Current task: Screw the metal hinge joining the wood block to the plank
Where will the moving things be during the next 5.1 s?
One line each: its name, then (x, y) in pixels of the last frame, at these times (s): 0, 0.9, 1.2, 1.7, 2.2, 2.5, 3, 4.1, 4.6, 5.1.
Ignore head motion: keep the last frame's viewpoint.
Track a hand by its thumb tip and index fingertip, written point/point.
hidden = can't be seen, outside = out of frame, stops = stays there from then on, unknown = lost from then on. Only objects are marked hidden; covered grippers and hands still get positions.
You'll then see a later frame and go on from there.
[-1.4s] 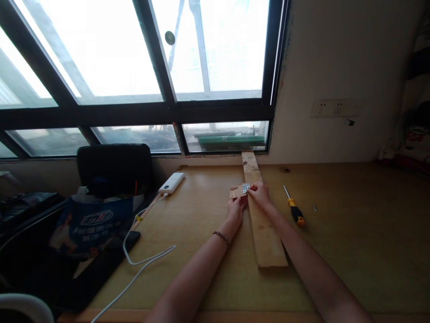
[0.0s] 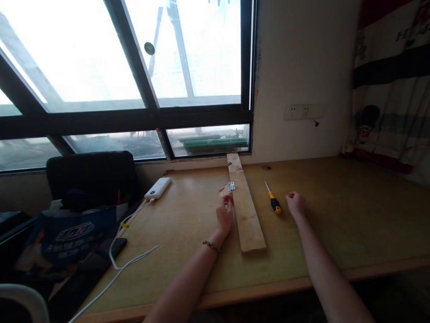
yellow and black screwdriver: (273, 201) (273, 201) (273, 201) (273, 201) (273, 201) (273, 201) (273, 201) (273, 201) (271, 196) (267, 193)
small metal screw: hidden (217, 174) (219, 184) hidden hidden hidden hidden hidden hidden hidden
left hand: (231, 201)/(231, 198) (221, 174)/(220, 174) (220, 186)/(219, 186) (227, 187)/(229, 186) (229, 189)/(230, 190) (228, 187)/(229, 186) (230, 189)/(229, 188) (223, 185)/(223, 181) (230, 209)/(234, 208) (233, 212)/(236, 208)
right hand: (287, 195)/(287, 195) (231, 196)/(232, 175) (230, 195)/(226, 178) (227, 195)/(228, 178) (227, 195)/(228, 179) (227, 194)/(229, 180) (228, 195)/(229, 180) (227, 192)/(228, 177) (270, 199)/(271, 195) (267, 191)/(266, 190)

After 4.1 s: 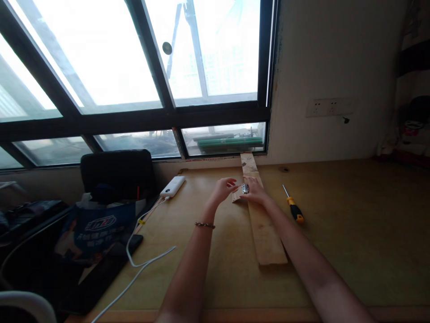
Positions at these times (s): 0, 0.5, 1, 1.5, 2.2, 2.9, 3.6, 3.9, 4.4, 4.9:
yellow and black screwdriver: (294, 206) (291, 202) (288, 199) (263, 218) (264, 234) (211, 159) (218, 166) (220, 168) (222, 169) (224, 168)
left hand: (238, 187)/(238, 183) (246, 213)/(249, 213) (249, 218)/(252, 213) (266, 237)/(263, 217) (264, 235)/(265, 219) (220, 158)/(218, 158) (226, 165)/(224, 168) (230, 169)/(225, 171) (232, 170)/(227, 171) (234, 171)/(229, 172)
right hand: (242, 195)/(243, 178) (289, 205)/(291, 201) (287, 196)/(286, 195) (270, 204)/(259, 206) unknown

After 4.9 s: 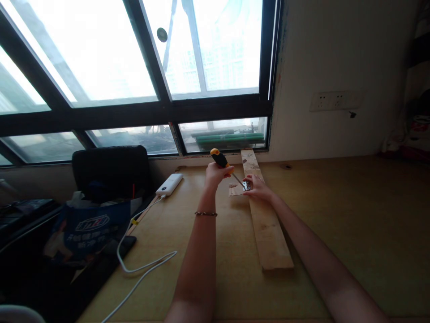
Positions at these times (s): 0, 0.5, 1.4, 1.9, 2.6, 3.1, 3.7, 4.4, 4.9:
yellow and black screwdriver: (224, 164) (231, 163) (232, 164) (232, 164) (232, 168) (223, 163) (232, 165) (239, 164) (236, 163)
left hand: (234, 167)/(230, 168) (242, 167)/(235, 168) (241, 169)/(236, 171) (241, 169)/(236, 170) (240, 175)/(241, 171) (233, 168)/(230, 164) (244, 171)/(241, 168) (251, 170)/(245, 168) (245, 170)/(239, 161)
right hand: (244, 194)/(244, 180) (244, 194)/(246, 179) (244, 194)/(246, 179) (244, 194)/(246, 179) (243, 195)/(246, 179) (245, 195)/(244, 179) (251, 190)/(251, 176) stops

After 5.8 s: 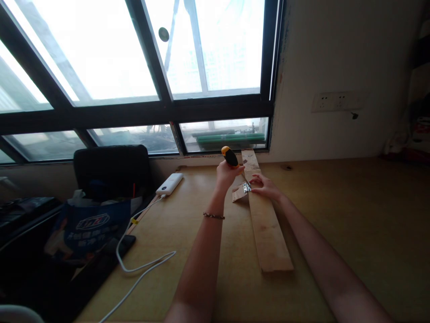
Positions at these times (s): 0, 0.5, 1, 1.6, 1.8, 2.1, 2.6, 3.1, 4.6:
yellow and black screwdriver: (238, 164) (238, 164) (243, 165) (235, 162) (224, 159) (216, 160) (224, 163) (228, 163) (230, 164)
right hand: (251, 191)/(252, 177) (251, 191)/(252, 177) (251, 191)/(251, 177) (245, 197)/(244, 177) stops

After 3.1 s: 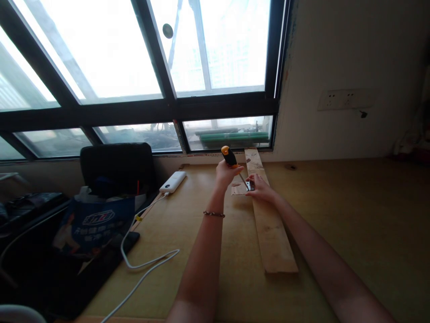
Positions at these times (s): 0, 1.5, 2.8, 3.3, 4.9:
yellow and black screwdriver: (232, 161) (234, 163) (231, 164) (235, 164) (245, 165)
left hand: (243, 168)/(237, 166) (248, 170)/(239, 163) (238, 173)/(234, 162) (244, 172)/(240, 165) (255, 170)/(245, 161)
right hand: (246, 195)/(248, 179) (246, 195)/(249, 179) (247, 196)/(246, 180) (254, 190)/(254, 176) (255, 190)/(254, 176)

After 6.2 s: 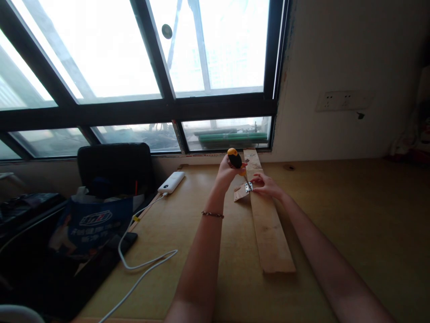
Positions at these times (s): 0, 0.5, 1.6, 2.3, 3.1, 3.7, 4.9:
yellow and black screwdriver: (236, 163) (248, 164) (325, 206) (329, 210) (332, 212) (339, 221) (339, 221)
left hand: (248, 169)/(237, 157) (252, 172)/(253, 161) (259, 226)/(265, 216) (258, 226)/(264, 221) (259, 226)/(266, 223) (253, 222)/(256, 210) (259, 223)/(258, 214)
right hand: (253, 191)/(253, 177) (255, 189)/(257, 177) (322, 209)/(323, 208) (329, 214)/(329, 214) (330, 215)/(330, 213) (301, 203)/(303, 197) (277, 216)/(272, 209)

